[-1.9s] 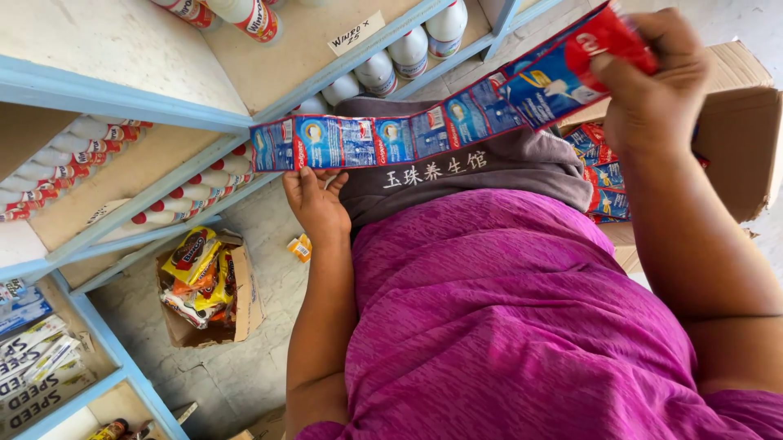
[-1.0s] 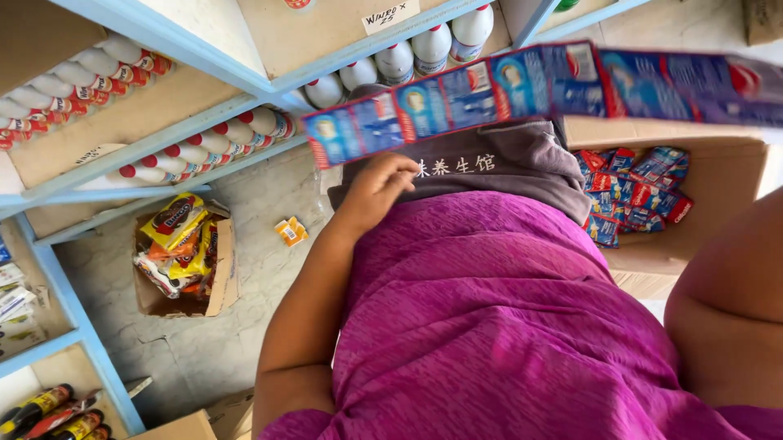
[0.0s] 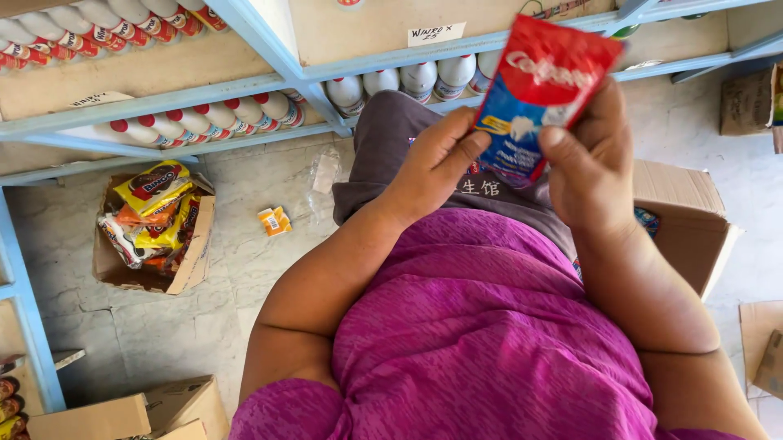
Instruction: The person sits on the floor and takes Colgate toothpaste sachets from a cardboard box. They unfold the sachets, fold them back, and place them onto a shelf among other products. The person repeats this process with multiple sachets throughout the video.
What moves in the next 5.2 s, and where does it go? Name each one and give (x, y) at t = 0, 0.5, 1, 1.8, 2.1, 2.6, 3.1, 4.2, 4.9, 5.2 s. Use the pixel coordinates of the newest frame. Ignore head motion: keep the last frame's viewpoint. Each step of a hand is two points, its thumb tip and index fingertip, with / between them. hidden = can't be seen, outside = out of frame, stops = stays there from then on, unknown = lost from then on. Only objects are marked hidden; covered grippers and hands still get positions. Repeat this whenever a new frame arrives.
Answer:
red and blue Colgate sachet strip: (541, 104) (520, 93) (470, 71) (526, 138) (529, 150) (509, 130) (650, 110) (507, 182) (515, 181) (510, 187)
left hand: (490, 143)/(500, 133) (484, 134)/(494, 122) (459, 112)/(469, 82) (471, 171)/(489, 141) (490, 171)/(503, 143) (487, 157)/(486, 139) (476, 167)/(483, 156) (491, 189)/(509, 145) (466, 161)/(463, 123) (463, 177)/(486, 149)
right hand: (551, 123)/(553, 86) (535, 138)/(539, 121) (546, 165)/(571, 116) (560, 101)/(565, 81) (530, 131)/(540, 99) (516, 130)/(531, 88) (771, 92)/(710, 35) (520, 176)/(526, 135) (533, 189)/(526, 162) (516, 186)/(517, 148)

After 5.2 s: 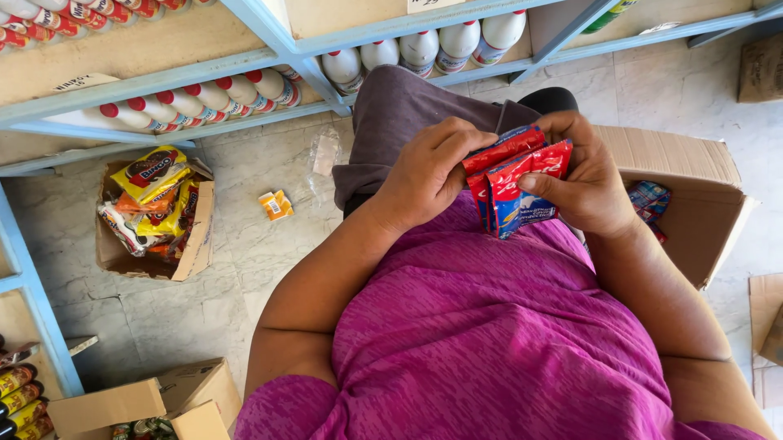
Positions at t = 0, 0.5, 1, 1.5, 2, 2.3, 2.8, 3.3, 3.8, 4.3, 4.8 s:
red and blue Colgate sachet strip: (519, 178) (529, 155) (491, 160) (502, 157) (499, 136) (501, 130) (426, 139) (398, 171) (412, 177) (421, 153) (437, 176)
left hand: (469, 168)/(493, 138) (499, 176)/(507, 117) (477, 136)/(479, 121) (488, 127)/(490, 117) (487, 135)/(478, 117) (483, 131)/(478, 108) (413, 138)/(415, 122) (392, 170)/(373, 148) (399, 179)/(378, 151) (417, 169)/(392, 123) (434, 215)/(434, 177)
right hand: (526, 177)/(526, 136) (545, 137)/(558, 113) (488, 151)/(511, 111) (524, 115)/(522, 115) (539, 111)/(530, 101) (520, 126)/(515, 116) (436, 164)/(443, 120) (405, 183)/(412, 157) (416, 183)/(415, 170) (425, 166)/(430, 133) (438, 172)/(432, 175)

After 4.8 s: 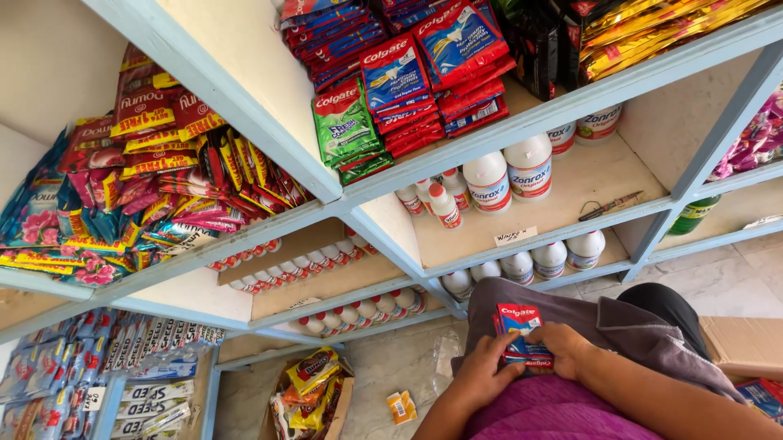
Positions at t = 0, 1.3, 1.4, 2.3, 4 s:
red and blue Colgate sachet strip: (522, 335) (393, 101) (381, 84) (371, 64) hidden
left hand: (520, 366)/(515, 332) (394, 177)/(367, 127) (386, 150)/(357, 103) (368, 110)/(349, 72) (381, 141)/(356, 99)
right hand: (527, 334)/(522, 337) (432, 167)/(393, 108) (415, 138)/(377, 86) (405, 45)/(397, 18) unknown

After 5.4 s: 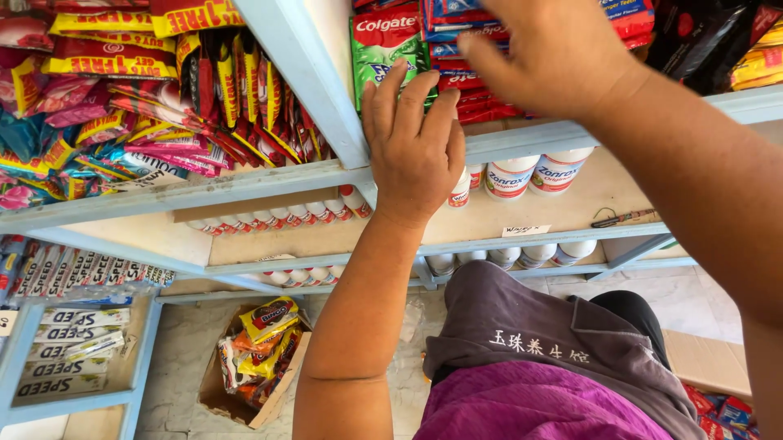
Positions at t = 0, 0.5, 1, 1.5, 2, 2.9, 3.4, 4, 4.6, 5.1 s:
red and blue Colgate sachet strip: hidden (464, 6) (625, 17) hidden hidden hidden hidden hidden hidden hidden
red and blue Colgate sachet strip: hidden hidden hidden hidden hidden (605, 419) (620, 425) outside outside outside
left hand: (451, 115)/(452, 93) (460, 107)/(459, 82) (515, 106)/(504, 94) (560, 247)/(556, 249) (608, 313)/(623, 316) (556, 362)/(564, 363) (586, 362)/(596, 364) (619, 372)/(633, 379) (595, 363)/(605, 368) (679, 371)/(695, 365)

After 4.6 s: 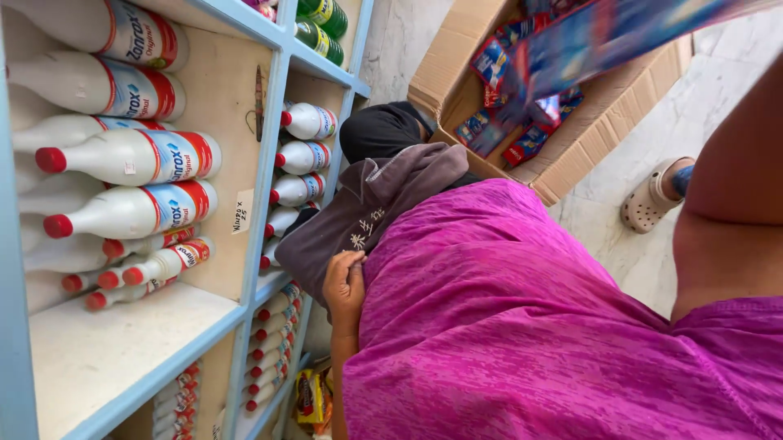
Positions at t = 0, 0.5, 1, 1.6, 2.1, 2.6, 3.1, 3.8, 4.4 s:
red and blue Colgate sachet strip: (466, 106) (341, 176) (362, 266) (363, 255) (379, 230) (375, 290) (373, 291) (346, 303) (319, 316)
left hand: (358, 261)/(362, 255) (334, 252)/(326, 240) (317, 308)/(311, 299) (249, 420)/(223, 424) (361, 324)/(354, 316) (336, 310)/(318, 298) (355, 300)/(346, 294) (288, 324)/(265, 316) (300, 357)/(287, 330)

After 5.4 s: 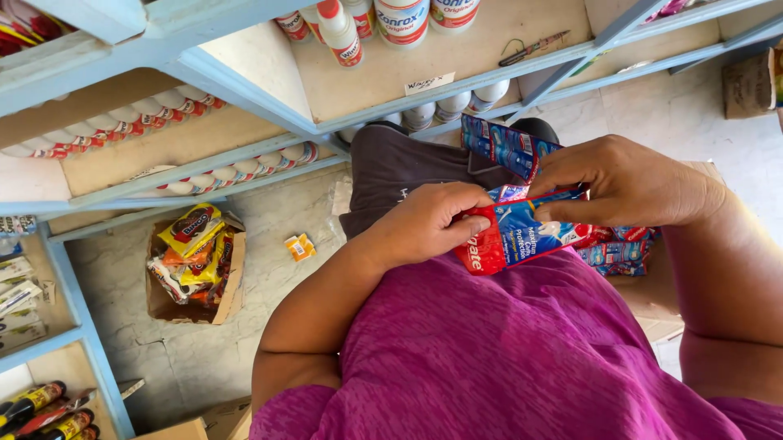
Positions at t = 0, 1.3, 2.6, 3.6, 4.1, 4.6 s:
red and blue Colgate sachet strip: (526, 202) (530, 190) (534, 191) (520, 190) (465, 181) (466, 182)
single Colgate sachet: hidden hidden hidden (624, 172) (565, 130) (444, 102)
left hand: (487, 227)/(489, 213) (504, 237)/(511, 224) (511, 230)/(503, 228) (376, 149)/(381, 154) (260, 197)/(263, 191) (322, 185)/(314, 165)
right hand: (540, 219)/(527, 201) (533, 238)/(525, 235) (525, 236)/(522, 233) (665, 140)/(657, 148) (612, 95)/(603, 106) (476, 66)/(474, 73)

